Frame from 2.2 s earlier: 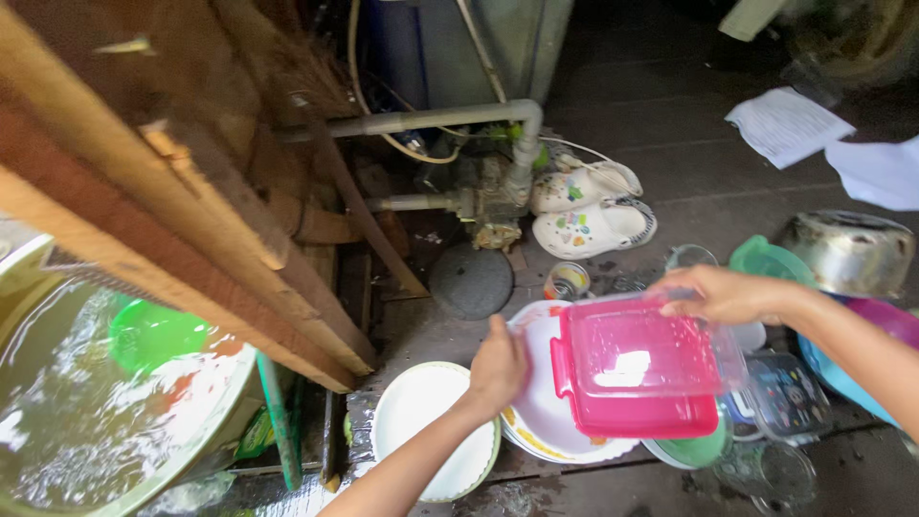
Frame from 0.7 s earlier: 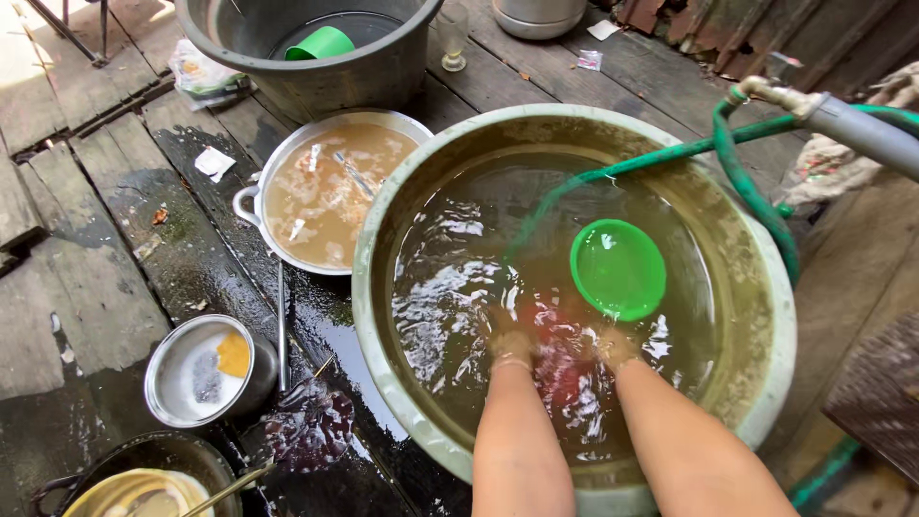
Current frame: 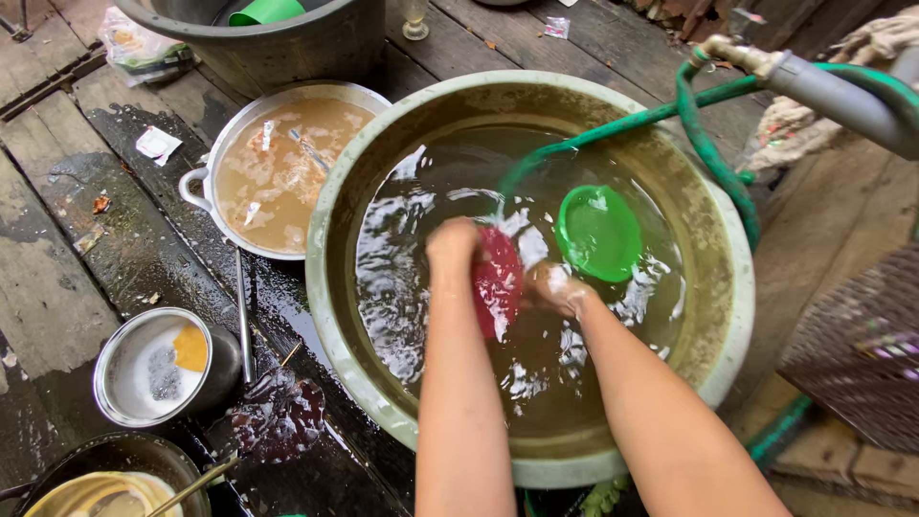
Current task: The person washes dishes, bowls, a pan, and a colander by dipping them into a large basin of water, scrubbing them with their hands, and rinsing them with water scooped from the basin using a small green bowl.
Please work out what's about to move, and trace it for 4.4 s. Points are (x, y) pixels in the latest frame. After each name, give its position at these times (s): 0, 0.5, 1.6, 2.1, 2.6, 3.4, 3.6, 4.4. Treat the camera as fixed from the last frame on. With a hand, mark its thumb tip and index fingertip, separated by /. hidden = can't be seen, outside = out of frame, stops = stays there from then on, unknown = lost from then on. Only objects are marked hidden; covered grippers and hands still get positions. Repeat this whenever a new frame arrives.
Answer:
pink plastic lid: (495, 280) (537, 274) outside outside outside outside outside hidden
metal spoon: hidden (567, 257) outside outside outside hidden hidden hidden
left hand: (482, 258)/(467, 243) (486, 263)/(510, 232) outside outside outside outside outside outside
right hand: (519, 280)/(522, 288) (564, 294)/(575, 272) outside outside outside outside outside outside

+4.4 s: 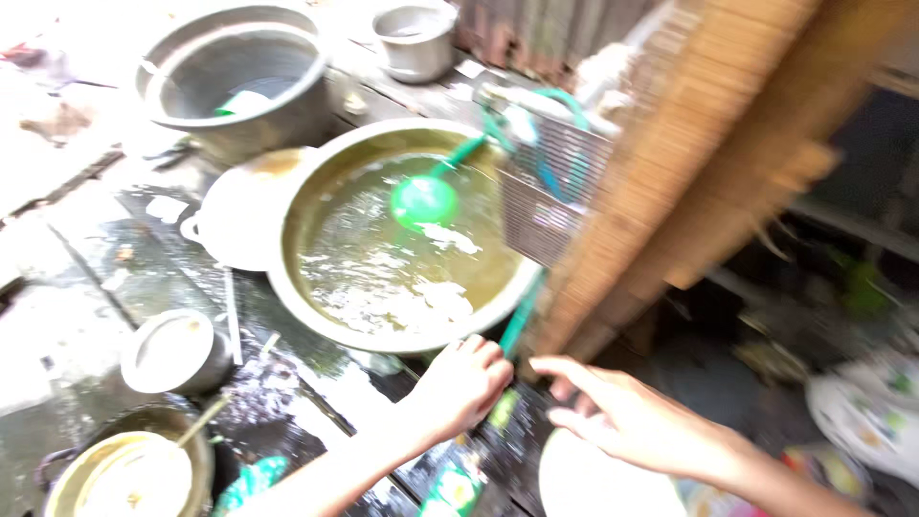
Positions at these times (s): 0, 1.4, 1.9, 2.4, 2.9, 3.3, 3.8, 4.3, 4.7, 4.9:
small green plastic bowl: (424, 203) (424, 203) (424, 203) (424, 203) (413, 291) (447, 262) (337, 262) (152, 297) (42, 283) (63, 293)
black wok: (132, 467) (132, 467) outside (306, 451) (343, 423) (322, 429) stops
translucent yellow bowl: (122, 481) (122, 481) (122, 481) (283, 445) (336, 420) stops
long metal spatula: (187, 434) (187, 434) (187, 434) (322, 427) (347, 417) stops
long-handled metal ladle: (231, 313) (231, 313) (231, 313) (231, 313) (231, 313) (231, 313) (242, 325) (184, 365) (173, 349) hidden
left hand: (492, 401)/(495, 391) (226, 481)/(209, 482) outside outside (351, 496)/(317, 516) (261, 419)/(249, 412) (269, 371)/(260, 383) (186, 364)/(159, 354) (159, 363)/(127, 339) (234, 353)/(225, 337)
right hand: (563, 422)/(538, 367) (233, 417)/(234, 415) outside/(250, 500) (356, 498)/(348, 474) (448, 323)/(430, 270) (488, 257)/(483, 252) (383, 275)/(381, 266) (245, 307)/(253, 292) (130, 270)/(135, 248) (175, 279)/(187, 247)

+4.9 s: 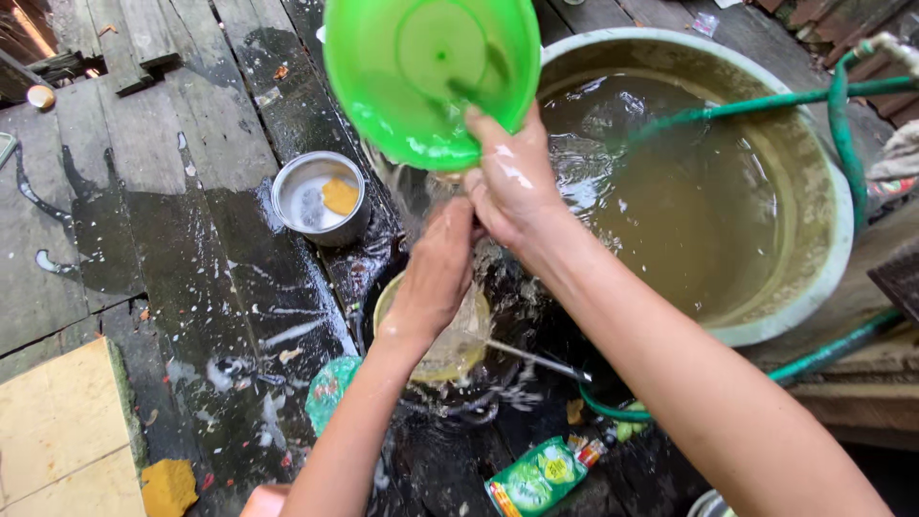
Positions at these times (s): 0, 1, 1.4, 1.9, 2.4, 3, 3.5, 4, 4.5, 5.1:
small green plastic bowl: (432, 69) (623, 154) (515, 45) (674, 37) (874, 96) (613, 229) (542, 163) (439, 179) (680, 218) (543, 164)
translucent yellow bowl: (435, 327) (435, 327) (435, 327) (435, 327) (435, 327) (445, 327) (456, 300) (451, 298) (428, 271) (419, 253)
long metal spatula: (517, 352) (509, 269) (487, 222) (433, 164) (673, 250) hidden hidden hidden hidden hidden
long-handled metal ladle: hidden hidden (490, 219) (440, 59) (663, 186) hidden hidden hidden hidden hidden
left hand: (473, 228)/(477, 207) (505, 259)/(507, 272) (486, 212)/(490, 199) (438, 92)/(450, 40) (631, 197)/(664, 178) (488, 390)/(472, 357) (497, 322)/(489, 312) (471, 274)/(457, 267) (389, 213)/(387, 245) (477, 259)/(475, 252)
right hand: (472, 113)/(488, 78) (626, 179)/(599, 174) (525, 92)/(504, 76) (689, 33)/(675, 17) (860, 126)/(890, 121) (628, 253)/(640, 217) (552, 207)/(544, 188) (480, 201)/(476, 177) (677, 248)/(738, 193) (565, 215)/(582, 154)

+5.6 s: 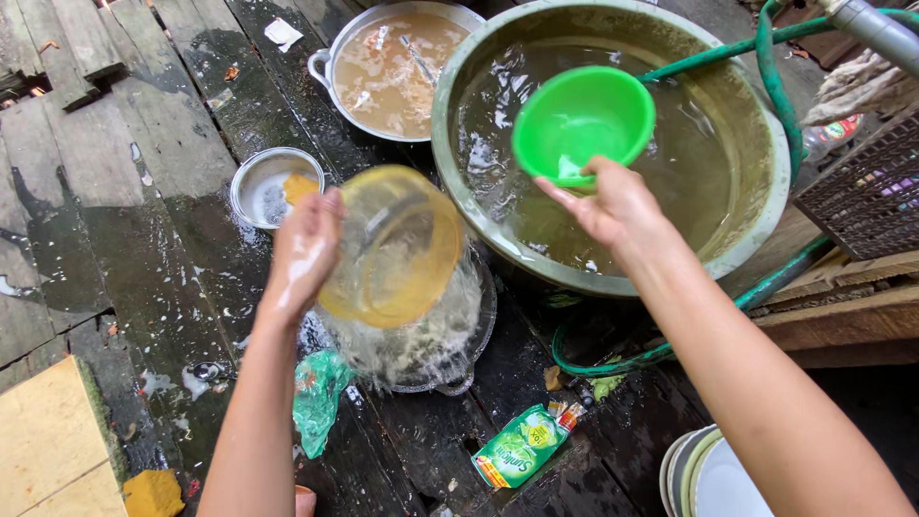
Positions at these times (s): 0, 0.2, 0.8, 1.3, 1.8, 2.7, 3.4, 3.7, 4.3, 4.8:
small green plastic bowl: (583, 126) (672, 148) (556, 173) (568, 177) (418, 113) (591, 209) (506, 153) (494, 162) (576, 195) (472, 127)
black wok: (416, 316) (416, 316) (416, 316) (403, 300) (422, 310) (440, 333) (438, 345) (438, 345) (440, 342) (427, 309)
translucent yellow bowl: (389, 246) (433, 134) (666, 131) stops
left hand: (339, 193)/(341, 218) (331, 120)/(348, 130) (489, 404)/(458, 341) (434, 363)/(444, 341) (430, 250)/(422, 255) (491, 402)/(494, 372) (446, 328)/(458, 296) (457, 347)/(460, 295) (470, 418)/(483, 377) (441, 288)/(438, 288)
right hand: (583, 166)/(578, 156) (660, 165)/(655, 150) (576, 194)/(606, 155) (580, 214)/(568, 203) (443, 178)/(440, 147) (618, 227)/(619, 192) (498, 195)/(481, 178) (470, 190)/(464, 166) (585, 216)/(571, 209) (481, 182)/(467, 165)

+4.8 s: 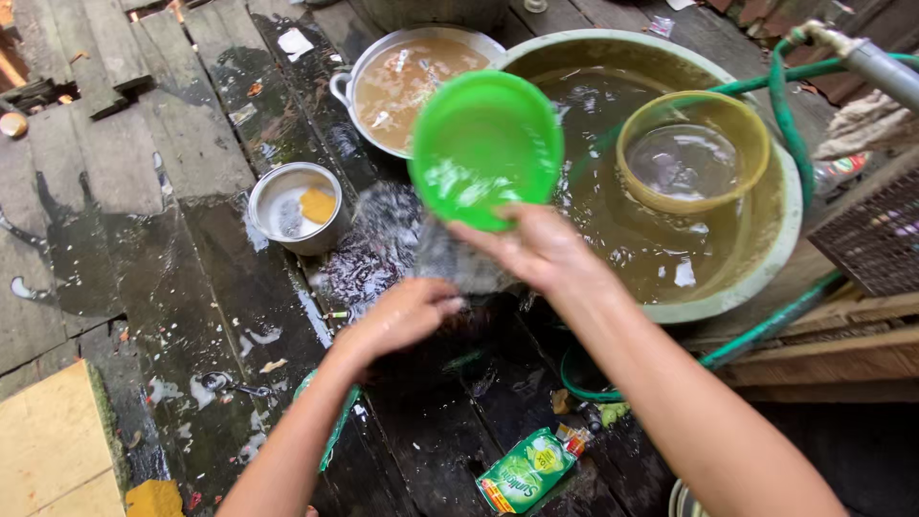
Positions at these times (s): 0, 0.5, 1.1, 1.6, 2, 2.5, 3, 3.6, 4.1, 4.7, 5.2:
small green plastic bowl: (485, 149) (498, 157) (613, 212) (613, 212) (613, 212) (613, 212) (613, 212) (613, 212) (613, 212) (613, 212) (569, 225)
black wok: (438, 327) (404, 319) (404, 365) (606, 425) outside outside outside outside outside hidden hidden
translucent yellow bowl: (692, 151) (692, 151) (692, 151) (692, 151) (692, 151) (692, 151) (692, 151) (692, 151) (692, 151) (692, 151) (658, 164)
left hand: (453, 307)/(450, 307) (413, 285)/(416, 290) (363, 330)/(360, 325) (507, 346)/(508, 334) outside outside outside outside outside (581, 294)/(604, 277) (529, 213)/(524, 197)
right hand: (494, 204)/(480, 187) (494, 202)/(493, 179) (492, 346)/(477, 336) (771, 497)/(740, 471) outside outside outside outside outside (647, 297)/(643, 275) (624, 184)/(606, 194)

